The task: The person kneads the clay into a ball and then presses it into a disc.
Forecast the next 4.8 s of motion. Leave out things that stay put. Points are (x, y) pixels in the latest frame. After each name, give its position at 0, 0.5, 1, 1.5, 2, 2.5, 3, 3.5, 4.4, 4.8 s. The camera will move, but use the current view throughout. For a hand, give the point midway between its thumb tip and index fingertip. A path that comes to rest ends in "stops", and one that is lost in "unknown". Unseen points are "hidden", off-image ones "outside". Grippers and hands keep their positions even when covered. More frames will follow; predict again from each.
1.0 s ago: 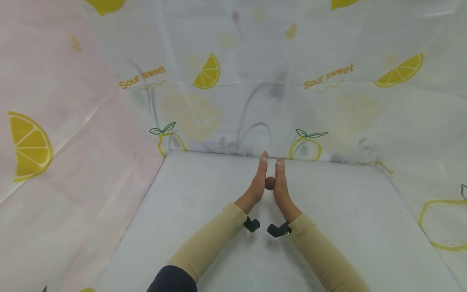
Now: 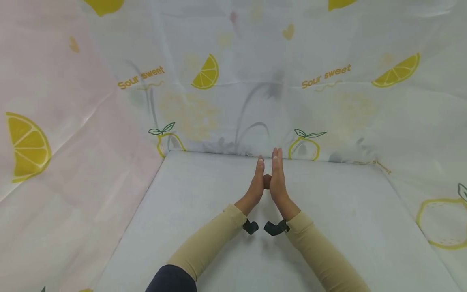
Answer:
right hand: (274, 154) (272, 161) (266, 167) (273, 157) (277, 157) (269, 167) (272, 159) (278, 154) (271, 164) (275, 157)

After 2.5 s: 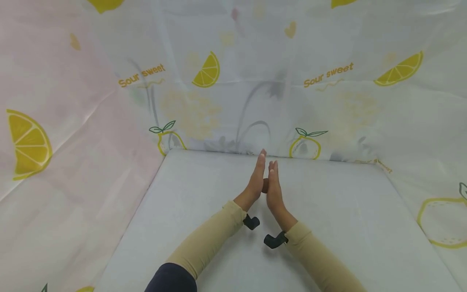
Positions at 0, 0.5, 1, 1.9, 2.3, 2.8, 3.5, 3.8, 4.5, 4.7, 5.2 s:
right hand: (270, 166) (274, 158) (279, 153) (272, 163) (276, 156) (277, 156) (271, 161) (277, 157) (272, 164) (268, 166) (271, 160)

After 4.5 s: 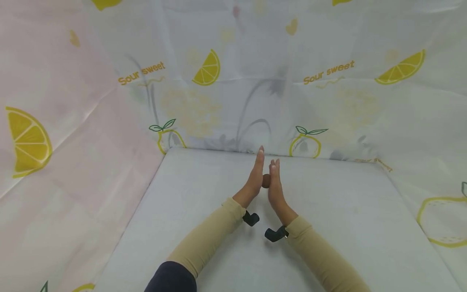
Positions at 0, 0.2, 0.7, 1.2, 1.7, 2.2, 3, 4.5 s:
left hand: (258, 150) (257, 149) (259, 157) (264, 161) (261, 153) stops
right hand: (273, 163) (269, 165) (272, 158) (282, 153) (274, 163) (273, 160) (280, 156) (279, 159)

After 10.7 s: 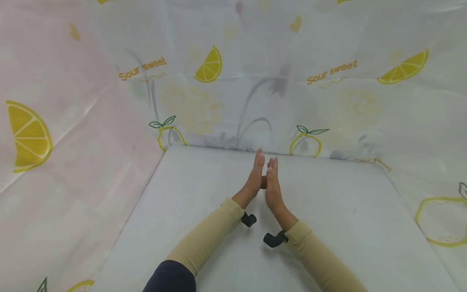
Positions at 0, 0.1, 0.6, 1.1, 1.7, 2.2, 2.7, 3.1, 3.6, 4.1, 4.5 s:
brown clay ball: (264, 182) (264, 183) (271, 181) (269, 183) (267, 181) (272, 179) (269, 180) (267, 181) (273, 179) (267, 181) (266, 182)
left hand: (258, 152) (259, 154) (264, 160) (262, 155) (261, 156) unknown
right hand: (270, 163) (271, 162) (280, 155) (276, 164) (274, 159) (281, 155) (276, 162) (273, 161) (280, 153) (273, 162) (271, 160)

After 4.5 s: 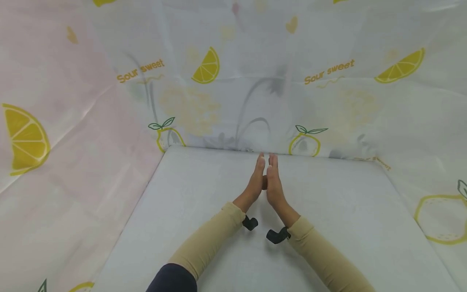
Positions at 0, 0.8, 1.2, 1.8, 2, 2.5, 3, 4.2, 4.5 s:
right hand: (269, 160) (277, 160) (270, 165) (276, 155) (277, 156) (269, 166) (275, 157) (273, 158) (277, 154)

